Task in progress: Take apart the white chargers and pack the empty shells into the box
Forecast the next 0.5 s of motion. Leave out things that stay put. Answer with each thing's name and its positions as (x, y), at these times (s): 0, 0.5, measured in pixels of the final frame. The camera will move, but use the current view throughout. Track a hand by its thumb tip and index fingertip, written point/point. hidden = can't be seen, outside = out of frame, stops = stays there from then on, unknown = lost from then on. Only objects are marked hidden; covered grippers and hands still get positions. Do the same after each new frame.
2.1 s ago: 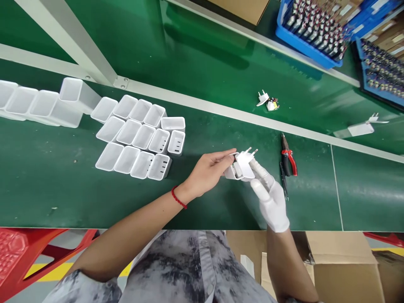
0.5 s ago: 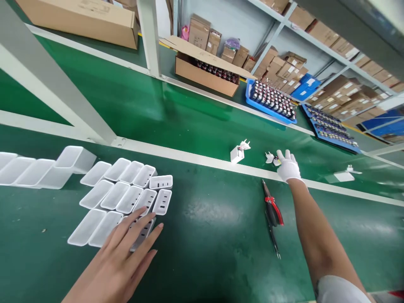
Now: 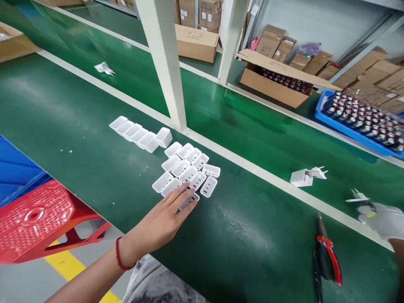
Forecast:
circuit board with white plug cap: (346, 205) (340, 233)
white charger shell: (189, 201) (222, 226)
left hand: (184, 211)/(199, 201) (213, 240)/(213, 241)

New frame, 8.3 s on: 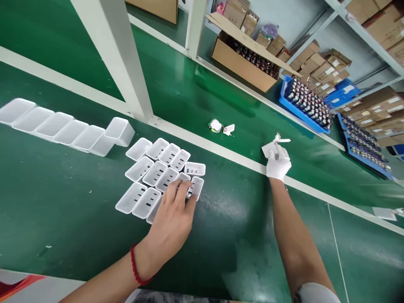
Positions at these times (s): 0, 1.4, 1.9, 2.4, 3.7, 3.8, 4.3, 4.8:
circuit board with white plug cap: (279, 141) (356, 206) stops
white charger shell: (270, 150) (350, 212) stops
circuit board with white plug cap: (217, 126) (280, 267) (295, 275) (261, 251) (241, 228) (245, 233) (241, 226) (240, 226)
white charger shell: (196, 187) (225, 220) (234, 225) (232, 229) (231, 224) (234, 229) stops
left hand: (184, 202)/(196, 196) (251, 238)/(231, 213) (244, 254)/(251, 213) (247, 251)/(254, 226) (245, 247)/(243, 216) (244, 250)/(248, 221) (242, 235)/(243, 209) (241, 232)/(244, 208)
right hand: (274, 152)/(278, 145) (281, 270)/(267, 223) (281, 268)/(305, 249) (262, 256)/(261, 235) (258, 257)/(276, 212) (244, 252)/(243, 210) (240, 242)/(235, 217) (240, 239)/(233, 218)

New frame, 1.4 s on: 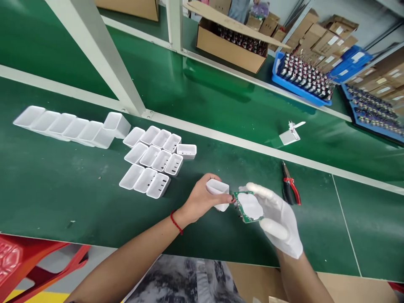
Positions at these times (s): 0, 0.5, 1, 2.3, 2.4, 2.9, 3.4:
circuit board with white plug cap: (249, 206) (259, 208) (239, 201) (231, 195) (235, 199) stops
white charger shell: (218, 193) (228, 196) (227, 201) (227, 199) (230, 203) stops
left hand: (235, 198)/(221, 184) (232, 214)/(235, 178) (234, 211)/(238, 188) (233, 209)/(229, 183) (233, 212)/(233, 186) (229, 198)/(232, 179) (228, 196)/(233, 178)
right hand: (260, 217)/(250, 185) (261, 218)/(273, 190) (246, 211)/(238, 189) (241, 211)/(258, 173) (230, 211)/(231, 180) (227, 204)/(224, 186) (228, 202)/(223, 188)

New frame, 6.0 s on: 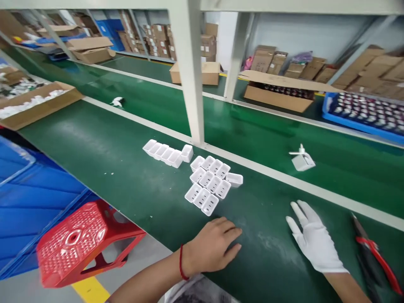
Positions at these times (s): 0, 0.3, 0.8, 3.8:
left hand: (241, 246)/(245, 234) (220, 215)/(224, 207) (264, 258)/(279, 254) (259, 291)/(269, 276)
right hand: (290, 218)/(290, 201) (293, 219)/(295, 207) (293, 243)/(298, 225) (329, 266)/(303, 246)

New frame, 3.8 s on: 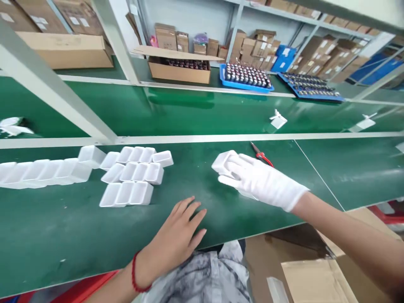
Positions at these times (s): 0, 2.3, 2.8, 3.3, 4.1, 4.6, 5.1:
circuit board with white plug cap: (14, 126) (14, 126) (14, 126) (14, 126) (14, 126) (122, 113) (112, 88)
white charger shell: (141, 194) (141, 194) (141, 194) (141, 194) (141, 194) (140, 196) (141, 213)
row of five white shells: (227, 165) hidden hidden (186, 155) stops
right hand: (234, 179)/(219, 177) outside unknown

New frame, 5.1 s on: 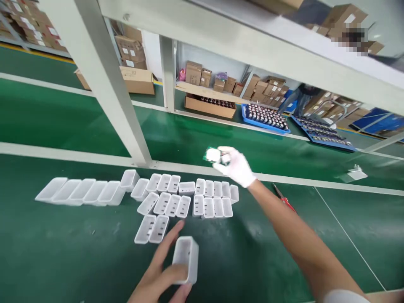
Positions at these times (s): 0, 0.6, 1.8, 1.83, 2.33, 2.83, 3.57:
circuit board with white plug cap: (214, 156) (302, 246) (269, 229) (269, 229) (265, 229) (271, 233) (272, 229)
white charger shell: (186, 259) (253, 230) (252, 232) (253, 232) (253, 235) (262, 242) (262, 238)
left hand: (189, 272)/(197, 274) (264, 247)/(260, 215) (263, 246)/(253, 216) (263, 246)/(254, 217) (258, 234)/(259, 214) (262, 236)/(265, 218) (263, 225)/(255, 214)
right hand: (215, 165)/(218, 150) (286, 249)/(292, 224) (264, 243)/(254, 211) (262, 244)/(249, 214) (257, 242)/(248, 235) (262, 241)/(249, 225) (261, 242)/(261, 222)

